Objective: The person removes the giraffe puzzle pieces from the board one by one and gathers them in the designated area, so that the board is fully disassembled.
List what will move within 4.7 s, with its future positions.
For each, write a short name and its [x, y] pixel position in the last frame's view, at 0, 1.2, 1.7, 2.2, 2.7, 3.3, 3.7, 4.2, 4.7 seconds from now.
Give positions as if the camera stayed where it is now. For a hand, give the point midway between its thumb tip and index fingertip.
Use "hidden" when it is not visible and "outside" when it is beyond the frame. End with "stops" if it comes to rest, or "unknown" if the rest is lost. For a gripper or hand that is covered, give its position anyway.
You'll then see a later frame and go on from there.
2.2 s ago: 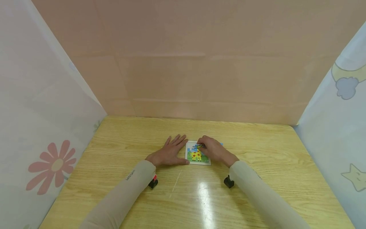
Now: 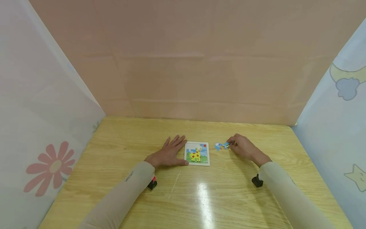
sky puzzle piece with red sun: [204, 147] [204, 147] [203, 147] [203, 146] [202, 146] [206, 144] [216, 144] [229, 143] [238, 146]
right hand: [232, 146] [209, 150] [207, 150] [207, 149] [205, 147] [209, 143] [218, 143] [232, 143] [242, 145]

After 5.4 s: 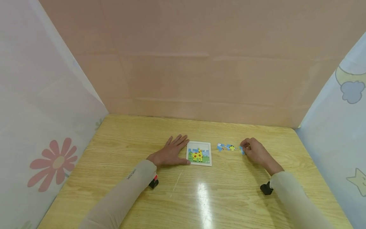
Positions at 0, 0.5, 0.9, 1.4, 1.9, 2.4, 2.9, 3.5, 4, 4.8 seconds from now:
blue and green puzzle piece with giraffe rump: [192, 153] [192, 153] [192, 153] [192, 153] [193, 152] [193, 152] [195, 150] [209, 152] [220, 153] [220, 154]
right hand: [246, 149] [228, 144] [212, 149] [197, 153] [196, 153] [197, 154] [199, 150] [214, 153] [227, 155] [226, 156]

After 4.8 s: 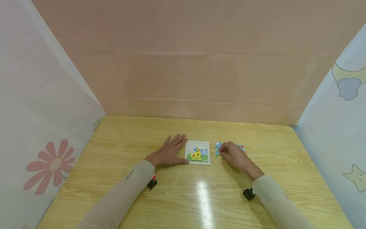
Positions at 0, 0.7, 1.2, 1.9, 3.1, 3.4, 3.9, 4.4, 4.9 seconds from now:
yellow giraffe body puzzle piece: [197, 153] [197, 153] [197, 153] [197, 151] [203, 152] [213, 153] [222, 153] [227, 156] [229, 156]
right hand: [224, 155] [207, 153] [201, 155] [200, 153] [206, 150] [216, 151] [227, 151] [232, 153] [233, 154]

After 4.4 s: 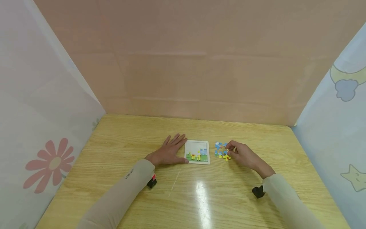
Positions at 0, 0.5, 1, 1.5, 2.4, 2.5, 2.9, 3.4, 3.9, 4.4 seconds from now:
blue and green edge puzzle piece: [204, 152] [204, 152] [204, 152] [204, 152] [203, 152] [203, 152] [204, 152] [203, 153] [206, 149] [220, 152]
right hand: [231, 153] [232, 153] [232, 154] [219, 152] [207, 154] [207, 154] [207, 154] [206, 156] [210, 153] [226, 153]

